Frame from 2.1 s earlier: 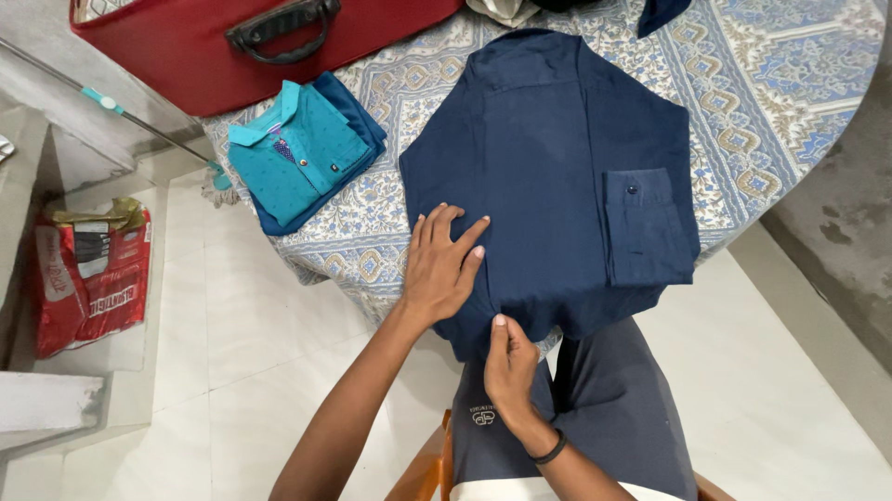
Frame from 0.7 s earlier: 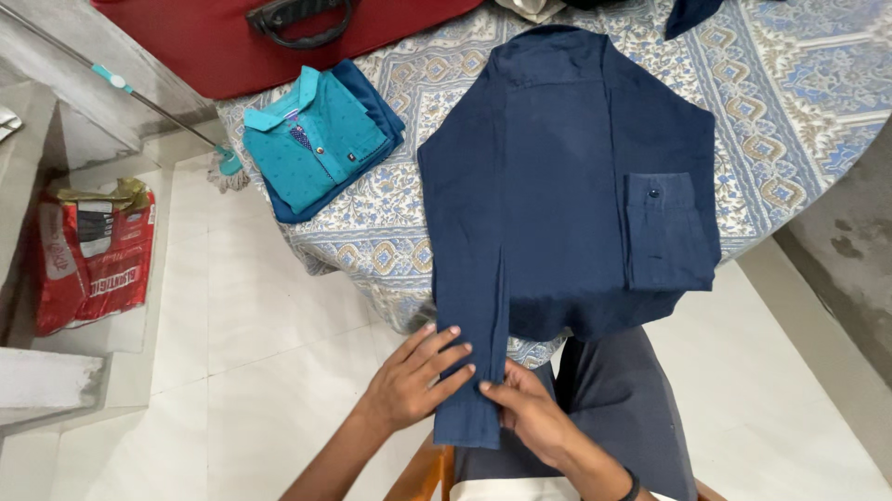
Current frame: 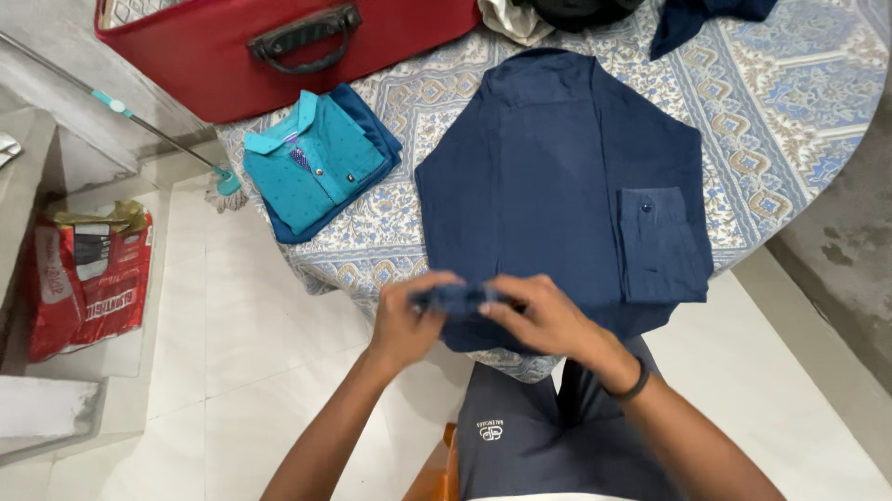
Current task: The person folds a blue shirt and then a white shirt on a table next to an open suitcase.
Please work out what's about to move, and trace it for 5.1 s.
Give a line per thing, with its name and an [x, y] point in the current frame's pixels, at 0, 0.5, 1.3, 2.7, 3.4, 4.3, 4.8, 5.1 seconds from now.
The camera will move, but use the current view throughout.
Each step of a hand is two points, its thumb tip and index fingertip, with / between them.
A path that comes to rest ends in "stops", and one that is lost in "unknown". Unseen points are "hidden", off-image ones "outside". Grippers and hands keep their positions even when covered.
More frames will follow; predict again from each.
navy blue button-up shirt: [552, 206] [544, 207] [543, 205] [553, 206] [552, 204] [565, 207] [568, 206] [573, 207]
left hand: [446, 299]/[452, 282] [453, 245]/[432, 239] [470, 262]/[450, 223] [433, 163]/[420, 180] [439, 171]/[430, 179] [540, 148]/[513, 138] [519, 335]/[481, 314] [537, 383]/[531, 356]
right hand: [488, 311]/[482, 297] [480, 270]/[493, 244] [484, 267]/[474, 228] [414, 262]/[453, 242] [439, 251]/[452, 240] [539, 237]/[533, 238] [532, 239]/[528, 236] [543, 236]/[546, 226]

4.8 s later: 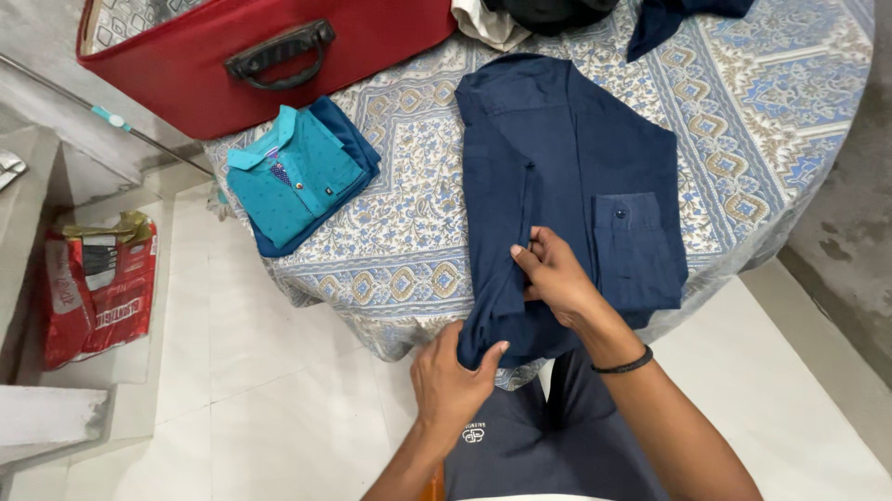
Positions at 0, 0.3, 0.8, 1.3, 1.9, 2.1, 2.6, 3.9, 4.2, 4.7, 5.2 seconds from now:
left hand: [500, 343]/[463, 322] [518, 392]/[512, 365] [560, 406]/[543, 379] [512, 362]/[498, 364] [486, 270]/[483, 256] [514, 201]/[504, 182] [522, 193]/[509, 182] [534, 203]/[510, 186] [535, 204]/[511, 186] [543, 220]/[510, 177] [543, 264]/[496, 219]
right hand: [514, 246]/[511, 241] [525, 242]/[530, 231] [519, 275]/[550, 221] [479, 230]/[489, 180] [473, 132]/[476, 116] [457, 91]/[471, 85] [460, 110]/[473, 85] [460, 98]/[462, 62] [449, 98]/[447, 71] [439, 155]/[452, 108] [469, 194]/[475, 146]

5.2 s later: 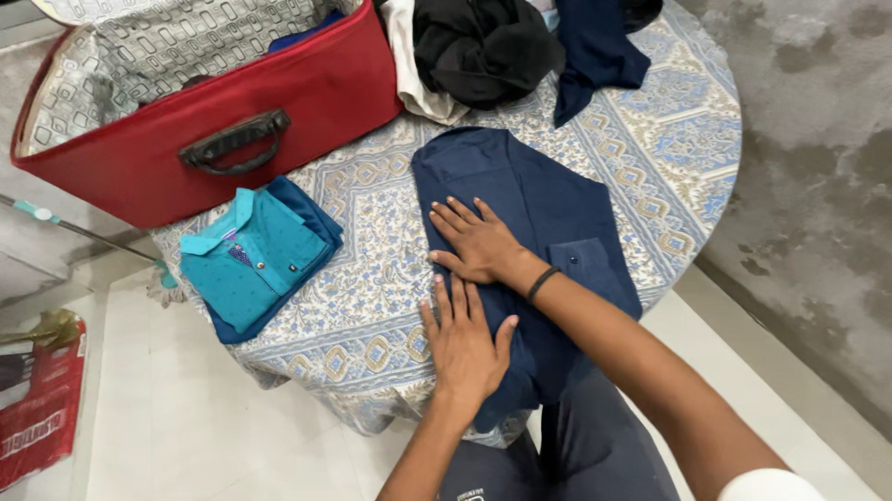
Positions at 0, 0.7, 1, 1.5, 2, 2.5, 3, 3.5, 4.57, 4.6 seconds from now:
navy blue button-up shirt: [513, 267] [525, 273] [528, 274] [538, 270] [529, 266] [532, 269] [526, 275] [504, 276] [498, 278] [497, 278]
left hand: [514, 318]/[464, 281] [507, 361]/[491, 320] [525, 366]/[507, 325] [546, 320]/[536, 310] [641, 189]/[586, 184] [598, 176]/[580, 188] [549, 164]/[562, 187] [493, 187]/[491, 201] [483, 207]/[468, 206] [482, 209]/[468, 209]
right hand: [435, 259]/[435, 214] [457, 283]/[454, 242] [476, 291]/[471, 250] [584, 287]/[586, 263] [604, 307]/[643, 284] [607, 305]/[640, 294] [615, 343]/[635, 335] [568, 367]/[580, 364] [515, 436]/[517, 402] [510, 439]/[517, 406]

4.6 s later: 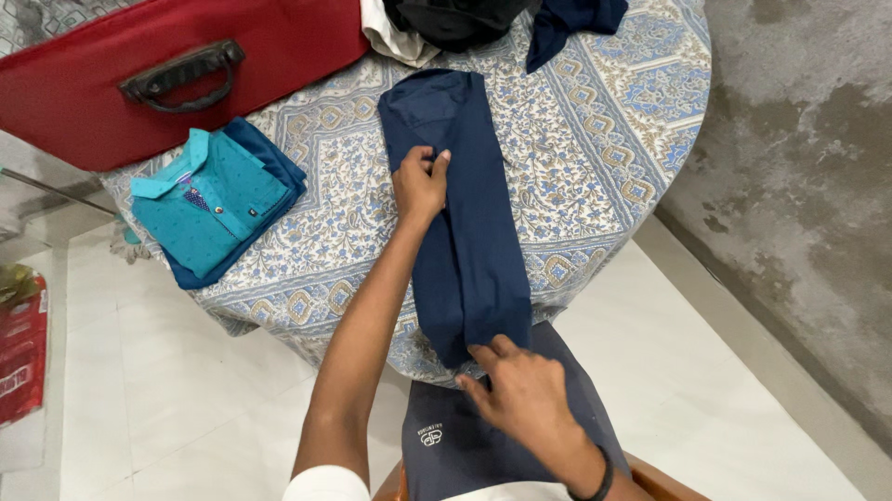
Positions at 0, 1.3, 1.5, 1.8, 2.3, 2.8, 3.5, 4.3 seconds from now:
navy blue button-up shirt: [460, 223] [459, 216] [455, 219] [454, 212] [453, 204] [459, 209] [450, 219] [460, 229]
left hand: [448, 153]/[434, 154] [476, 190]/[459, 167] [486, 148]/[471, 122] [498, 143]/[476, 109] [504, 117]/[474, 79] [487, 165]/[477, 132] [438, 344]/[449, 319] [448, 344]/[467, 332]
right hand: [467, 376]/[475, 346] [470, 329]/[474, 273] [451, 285]/[453, 243] [444, 288]/[446, 232] [442, 284]/[447, 230] [448, 286]/[450, 233] [492, 342]/[473, 306] [511, 338]/[495, 332]

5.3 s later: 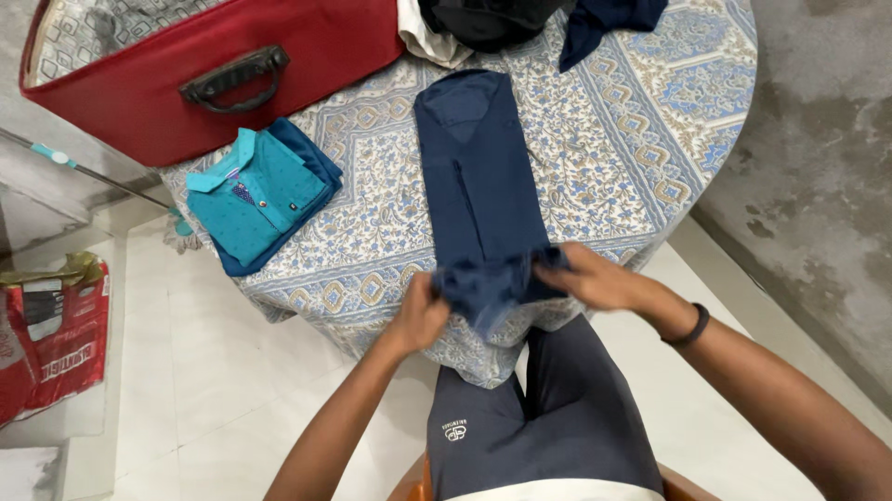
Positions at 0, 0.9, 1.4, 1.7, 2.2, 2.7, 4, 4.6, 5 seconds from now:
navy blue button-up shirt: [482, 209] [480, 192] [482, 193] [476, 189] [480, 187] [481, 189] [483, 191] [478, 186] [478, 179]
left hand: [456, 289]/[469, 285] [440, 207]/[428, 215] [491, 229]/[485, 204] [500, 238]/[500, 207] [502, 240]/[498, 203] [488, 241]/[484, 203] [484, 271]/[479, 228] [467, 286]/[462, 267] [455, 276]/[460, 243]
right hand: [541, 276]/[528, 264] [510, 194]/[518, 189] [508, 200]/[519, 195] [510, 229]/[513, 197] [499, 312]/[512, 235] [488, 274]/[508, 207] [492, 293]/[492, 232] [517, 290]/[499, 255] [530, 242]/[501, 216]

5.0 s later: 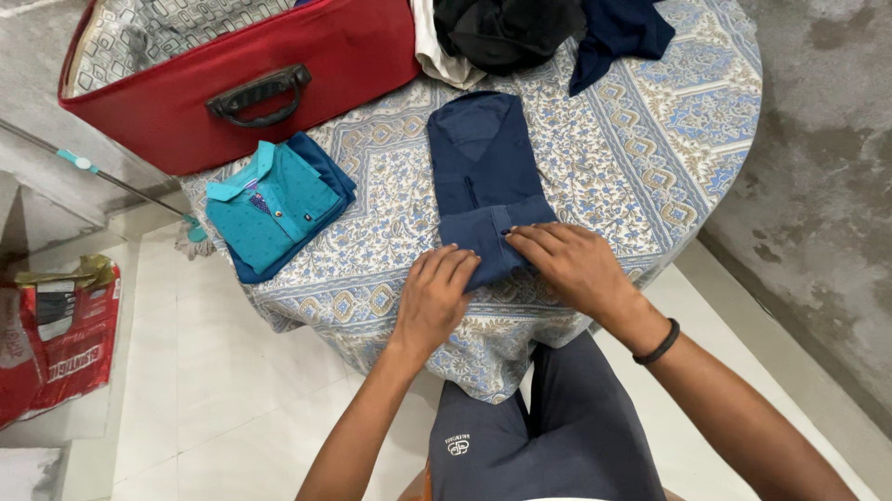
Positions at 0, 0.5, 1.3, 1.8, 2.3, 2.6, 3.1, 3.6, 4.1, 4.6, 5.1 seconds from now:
navy blue button-up shirt: [491, 198] [505, 301] [499, 249] [499, 248] [491, 243] [491, 246] [493, 246] [497, 248] [498, 244] [491, 239] [496, 193]
left hand: [466, 291]/[471, 259] [460, 407]/[487, 386] [446, 207]/[442, 230] [446, 202]/[432, 220] [483, 257]/[472, 224] [494, 267]/[475, 228] [491, 244]/[477, 205] [484, 241]/[459, 207] [487, 259]/[471, 228] [522, 287]/[510, 271] [494, 148]/[481, 162]
right hand: [540, 259]/[512, 234] [589, 397]/[545, 361] [518, 198]/[516, 181] [519, 192]/[519, 167] [512, 262]/[500, 228] [504, 275]/[504, 223] [504, 247]/[506, 200] [488, 237]/[491, 192] [513, 246]/[518, 198] [530, 257]/[511, 240] [537, 212]/[572, 174]

